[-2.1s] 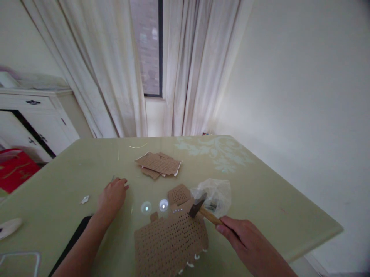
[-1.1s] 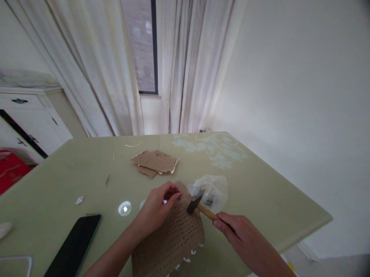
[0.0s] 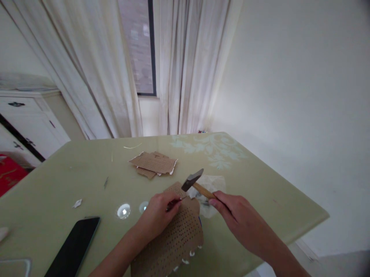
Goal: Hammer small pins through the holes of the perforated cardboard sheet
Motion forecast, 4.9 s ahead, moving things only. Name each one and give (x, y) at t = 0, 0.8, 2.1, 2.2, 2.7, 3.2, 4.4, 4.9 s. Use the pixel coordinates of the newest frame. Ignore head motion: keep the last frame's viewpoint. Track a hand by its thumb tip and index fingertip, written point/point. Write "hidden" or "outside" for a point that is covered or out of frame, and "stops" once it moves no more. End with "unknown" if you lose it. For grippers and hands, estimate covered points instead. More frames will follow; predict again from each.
wooden-handled hammer: (203, 191) (200, 197) (207, 213) (207, 213) (206, 213) (205, 215) (200, 202) (199, 204)
small metal pin: (106, 182) (106, 182) (113, 182) (115, 184) (174, 194) (184, 199) hidden hidden
left hand: (179, 203)/(181, 209) (182, 216)/(182, 208) (117, 182)/(113, 178) (118, 184)/(114, 180) (175, 192)/(175, 195) (182, 201)/(184, 203) (182, 207)/(184, 211) (186, 216)/(182, 210)
right hand: (209, 200)/(211, 213) (205, 205)/(207, 214) (215, 222)/(214, 230) (214, 222)/(214, 231) (213, 220)/(216, 232) (213, 222)/(216, 238) (208, 209)/(209, 218) (205, 212)/(207, 223)

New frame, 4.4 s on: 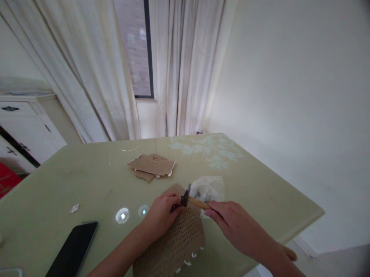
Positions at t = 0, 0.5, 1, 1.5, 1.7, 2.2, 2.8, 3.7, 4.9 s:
wooden-handled hammer: (199, 203) (198, 205) (208, 212) (210, 217) (208, 219) (207, 219) (210, 199) (206, 198) (208, 210)
small metal pin: (109, 194) (109, 194) (123, 189) (136, 185) (174, 198) (184, 203) (188, 201) hidden hidden
left hand: (181, 208)/(183, 212) (185, 217)/(181, 212) (129, 185)/(128, 186) (138, 184)/(138, 185) (173, 191)/(174, 194) (183, 200)/(185, 203) (186, 202)/(188, 207) (188, 220)/(185, 204) (93, 214)/(86, 224)
right hand: (206, 210)/(208, 219) (203, 213)/(206, 224) (216, 221)/(217, 232) (216, 225)/(220, 240) (215, 226)/(217, 238) (214, 226)/(219, 242) (217, 208)/(218, 220) (212, 206)/(213, 216) (216, 219)/(215, 230)

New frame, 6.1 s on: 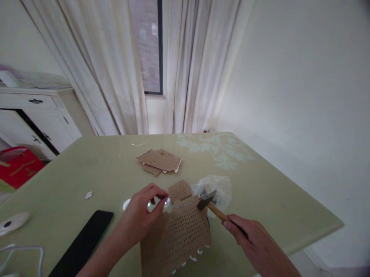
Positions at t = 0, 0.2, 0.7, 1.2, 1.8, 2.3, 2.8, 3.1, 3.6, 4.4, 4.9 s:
wooden-handled hammer: (217, 212) (214, 214) (214, 215) (214, 215) (214, 215) (214, 216) (214, 216) (214, 216) (214, 216) (214, 197) (214, 198)
small metal pin: (168, 198) (192, 196) (198, 195) (195, 193) (196, 194) (195, 194) (198, 197) (198, 198) (198, 198) (200, 201) (200, 201)
left hand: (164, 198)/(166, 201) (187, 196)/(191, 198) (192, 197)/(198, 187) (192, 189)/(197, 191) (194, 194)/(194, 194) (191, 194)/(196, 193) (194, 195)/(198, 198) (194, 197)/(198, 202) (195, 197)/(198, 203) (196, 199)/(199, 206) (197, 199)/(200, 207)
right hand: (224, 220)/(226, 235) (221, 222)/(224, 238) (222, 223)/(224, 239) (223, 224)/(223, 238) (222, 224)/(224, 240) (222, 224)/(225, 241) (223, 225)/(225, 240) (222, 225)/(226, 242) (222, 225)/(224, 240) (221, 205)/(222, 216) (222, 206)/(219, 214)

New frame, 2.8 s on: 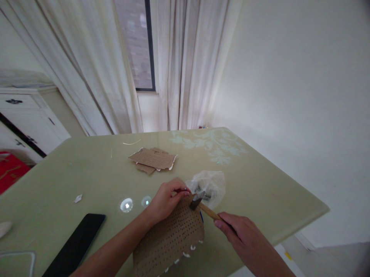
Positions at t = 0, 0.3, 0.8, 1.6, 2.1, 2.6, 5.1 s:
wooden-handled hammer: (208, 211) (207, 211) (208, 211) (207, 193) (207, 194) (208, 194) (185, 190)
left hand: (188, 192)/(191, 194) (188, 194)/(191, 198) (189, 194)/(192, 199) (189, 196)/(193, 202) stops
right hand: (216, 219)/(218, 234) (215, 220)/(220, 235) (215, 219)/(218, 233) (214, 200)/(215, 211) (214, 202)/(212, 209) (214, 202)/(215, 213) (190, 194)/(185, 192)

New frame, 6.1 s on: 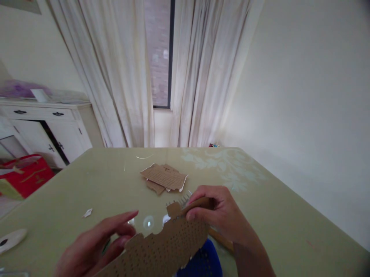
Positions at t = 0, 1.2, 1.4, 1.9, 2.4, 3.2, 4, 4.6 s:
perforated cardboard sheet with red back: (162, 250) (166, 229) (164, 224) (185, 215) (190, 189) (176, 205) (169, 233) (165, 228)
right hand: (182, 215)/(186, 210) (179, 204)/(191, 196) (184, 197)/(194, 193) (183, 197)/(190, 198) (197, 179)/(202, 182) (192, 188)/(197, 189) (185, 211)/(190, 202) (188, 199)/(196, 198)

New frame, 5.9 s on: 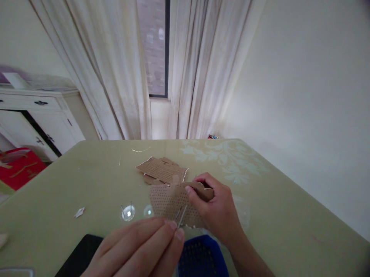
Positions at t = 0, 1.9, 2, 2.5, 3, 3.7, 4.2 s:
perforated cardboard sheet with red back: (176, 202) (163, 246) (163, 246) (172, 246) (162, 239) (186, 201) (174, 216)
left hand: (149, 237)/(174, 223) (174, 213)/(181, 200) (175, 215)/(181, 200) (173, 219)/(182, 204) (164, 195)/(172, 179) unknown
right hand: (190, 187)/(192, 189) (190, 206)/(192, 198) (191, 207)/(192, 196) (190, 207)/(193, 197) (192, 196)/(197, 195) (198, 184)/(197, 186) (205, 179)/(205, 177)

